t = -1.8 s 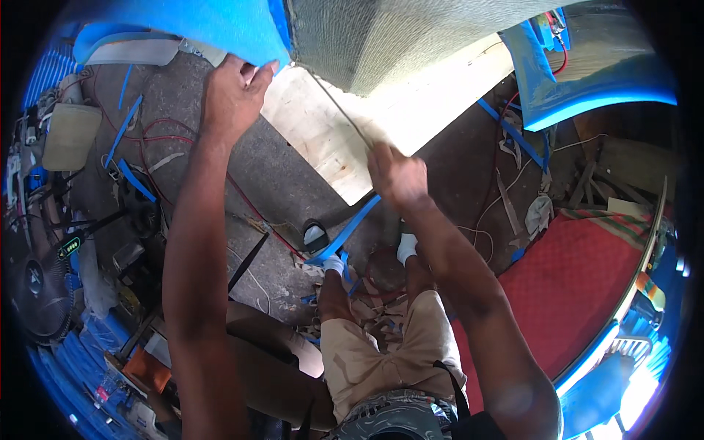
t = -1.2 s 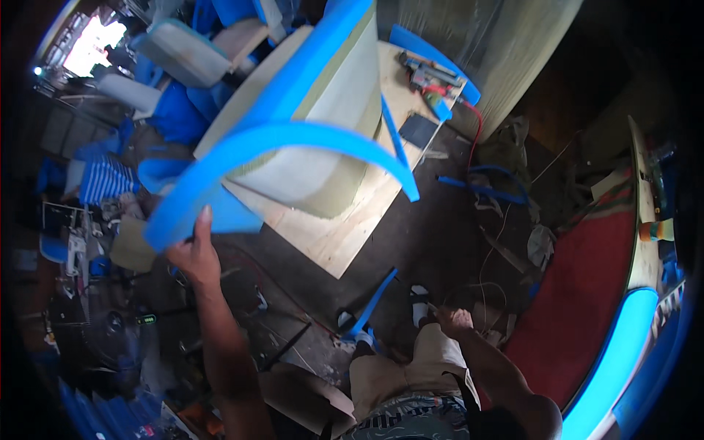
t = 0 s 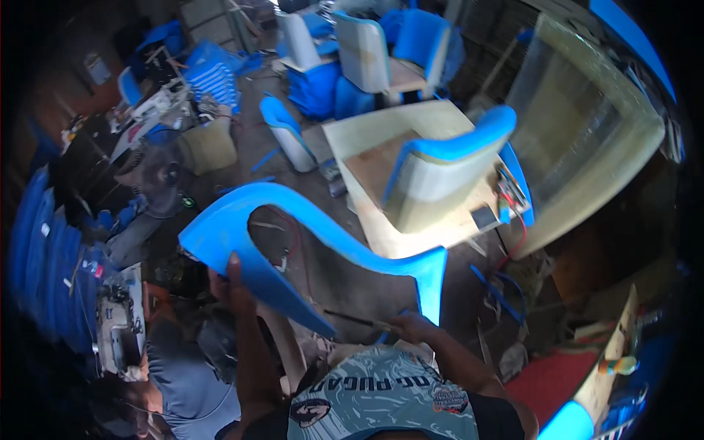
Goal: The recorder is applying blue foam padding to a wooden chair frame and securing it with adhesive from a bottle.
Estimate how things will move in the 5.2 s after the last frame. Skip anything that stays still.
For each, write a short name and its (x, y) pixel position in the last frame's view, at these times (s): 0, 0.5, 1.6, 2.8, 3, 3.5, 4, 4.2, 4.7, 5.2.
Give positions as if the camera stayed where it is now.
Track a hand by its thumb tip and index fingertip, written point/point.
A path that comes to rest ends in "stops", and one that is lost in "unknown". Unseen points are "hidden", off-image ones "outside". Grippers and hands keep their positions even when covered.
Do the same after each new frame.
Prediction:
long knife with pale handle: (361, 321) (358, 280) hidden hidden hidden (317, 222) (318, 266) (316, 278) (310, 295) (327, 316)
curved blue foam offcut: (236, 214) (148, 139) (203, 63) (360, 71) (348, 49) (418, 32) hidden hidden hidden hidden
wooden chair frame with blue foam padding: (438, 185) (438, 185) (438, 185) (438, 185) (438, 185) (438, 185) (438, 185) (438, 185) (435, 177) (444, 208)
left hand: (231, 258)/(225, 251) (148, 196)/(144, 195) (188, 83)/(181, 79) (347, 94)/(356, 87) (347, 73)/(349, 66) (387, 91)/(397, 89) (301, 28)/(309, 28) (391, 46)/(422, 46) (425, 179)/(431, 189) (403, 222)/(409, 227)
right hand: (388, 328)/(388, 325) (381, 293)/(384, 297) (336, 141)/(323, 139) (370, 148)/(373, 150) (354, 194)/(351, 198) (308, 212)/(302, 213) (308, 253)/(303, 258) (304, 268)/(298, 267) (297, 285)/(291, 282) (307, 302)/(299, 300)

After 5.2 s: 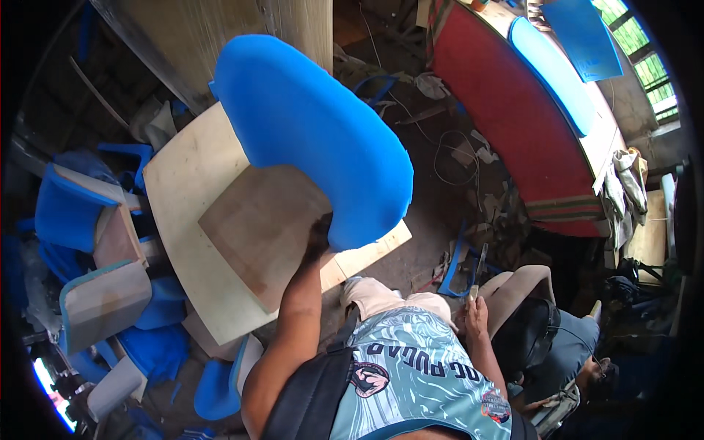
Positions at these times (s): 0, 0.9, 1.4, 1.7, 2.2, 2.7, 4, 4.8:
long knife with pale handle: (477, 275) (502, 174) (487, 152) (475, 118) (505, 42) (487, 21) hidden (490, 15)
wooden chair frame with blue foam padding: (303, 170) (270, 190) (330, 145) (279, 190) (291, 155) (310, 156) (302, 208) (312, 190)
plastic bottle of amber adhesive: outside outside outside outside outside outside outside (444, 5)
left hand: (332, 221)/(333, 212) (220, 62)/(193, 64) (326, 152)/(289, 126) (207, 126)/(195, 137) (272, 123)/(230, 124) (348, 172)/(301, 189) (356, 268)/(328, 304) (444, 85)/(414, 81)
right hand: (471, 298)/(469, 306) (501, 198)/(500, 206) (487, 172)/(487, 178) (475, 139)/(473, 149) (490, 62)/(486, 65) (480, 37)/(473, 36) (462, 19)/(460, 20) (446, 12)/(437, 7)

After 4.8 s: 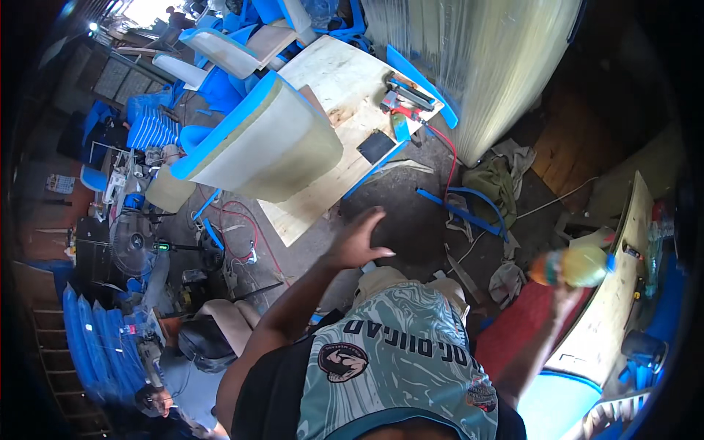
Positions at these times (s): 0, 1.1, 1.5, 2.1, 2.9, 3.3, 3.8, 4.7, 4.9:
wooden chair frame with blue foam padding: (269, 143) (269, 143) (280, 133) (284, 132) (278, 131) (277, 138) stops
plastic bottle of amber adhesive: (570, 267) (398, 75) (377, 47) (344, 17) (342, 48) (341, 46) (335, 42) (334, 44) (340, 51)
left hand: (390, 251)/(384, 211) (239, 99)/(244, 78) (252, 86)/(253, 96) (256, 92)/(251, 98) (255, 90)/(254, 95) (252, 96)/(251, 101) (253, 95)/(251, 101) (248, 99)/(247, 104) (248, 99)/(246, 105)
right hand: (568, 279)/(577, 265) (355, 71)/(371, 40) (368, 57)/(375, 39) (337, 31)/(343, 32) (337, 63)/(338, 41) (336, 58)/(335, 43) (331, 57)/(333, 48) (328, 59)/(330, 49) (332, 64)/(333, 59)

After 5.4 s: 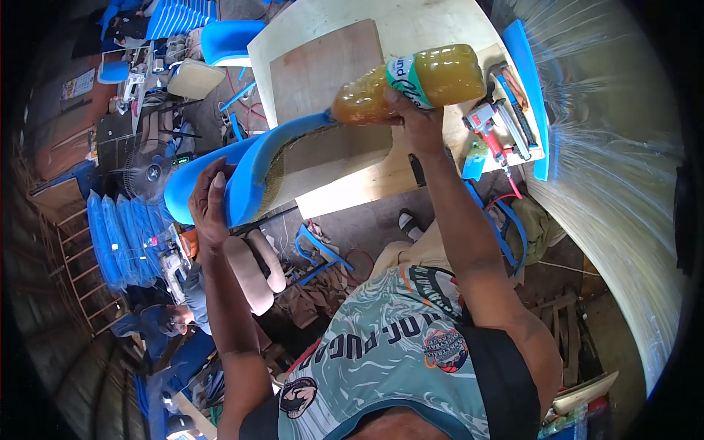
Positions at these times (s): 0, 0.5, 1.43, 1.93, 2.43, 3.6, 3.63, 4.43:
wooden chair frame with blue foam padding: (286, 152) (286, 146) (301, 143) (302, 147) (303, 145) (299, 149) (297, 149) (262, 183)
plastic bottle of amber adhesive: (407, 85) (409, 96) (424, 97) (423, 100) (426, 98) (418, 93) (417, 92) (397, 175)
left hand: (217, 179)/(222, 162) (208, 187)/(215, 167) (204, 196)/(210, 178) (196, 206)/(204, 186) (194, 208)/(201, 189) (198, 201)/(206, 181) (200, 199)/(207, 180) (174, 206)/(179, 183)
right hand: (385, 94)/(392, 78) (396, 100)/(402, 87) (406, 104)/(414, 95) (408, 101)/(413, 95) (415, 98)/(418, 93) (415, 87)/(413, 86) (413, 87)/(410, 85) (384, 185)/(412, 139)

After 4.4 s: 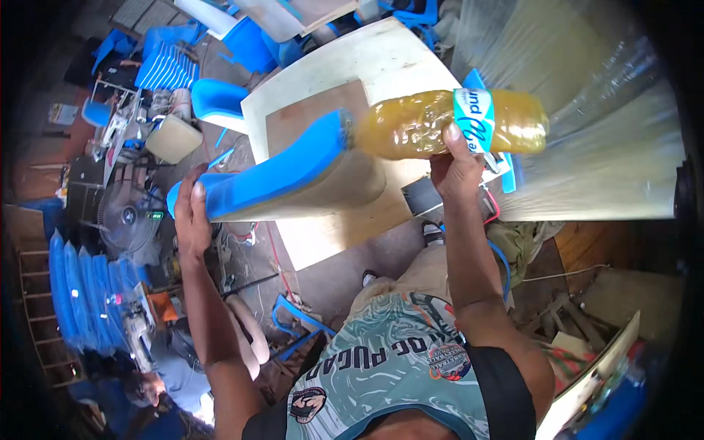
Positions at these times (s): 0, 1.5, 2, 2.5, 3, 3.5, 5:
wooden chair frame with blue foam padding: (303, 176) (282, 178) (275, 180) (273, 191) (278, 179) (283, 183) (245, 197)
plastic bottle of amber adhesive: (453, 124) (415, 244) (372, 267) (330, 290) (331, 281) (408, 260) (268, 297)
left hand: (198, 185)/(204, 168) (204, 178)/(209, 174) (200, 180)/(210, 176) (206, 185)/(225, 174) (202, 181)/(217, 176) (203, 182)/(214, 181) (199, 187)/(226, 174)
right hand: (450, 127)/(458, 103) (401, 240)/(436, 226) (349, 255)/(385, 249) (307, 279)/(349, 283) (298, 247)/(341, 251) (388, 240)/(412, 236) (250, 261)/(274, 281)

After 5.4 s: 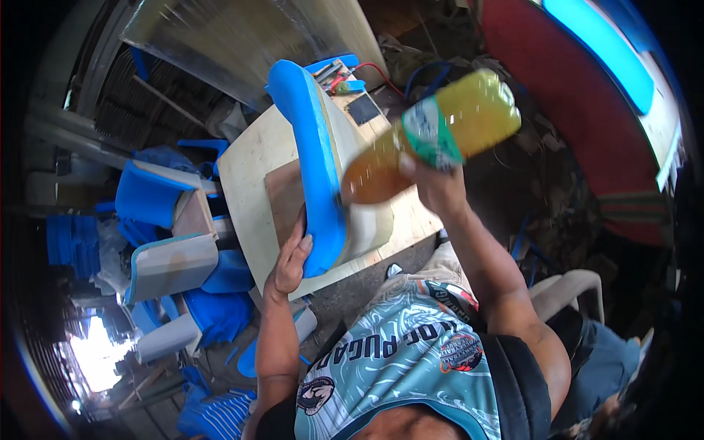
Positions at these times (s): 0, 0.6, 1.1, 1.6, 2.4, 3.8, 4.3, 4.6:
wooden chair frame with blue foam padding: (324, 181) (325, 192) (326, 202) (327, 206) (312, 227) (311, 216) stops
plastic bottle of amber adhesive: (431, 135) (454, 161) (449, 213) (461, 256) (406, 337) (393, 405) (373, 358) (365, 338)
right hand: (402, 165)/(409, 122) (421, 168)/(434, 146) (417, 228)/(437, 195) (415, 255)/(445, 237) (373, 313)/(402, 316) (373, 403)/(413, 397) (345, 344)/(384, 342) (335, 318)/(367, 321)

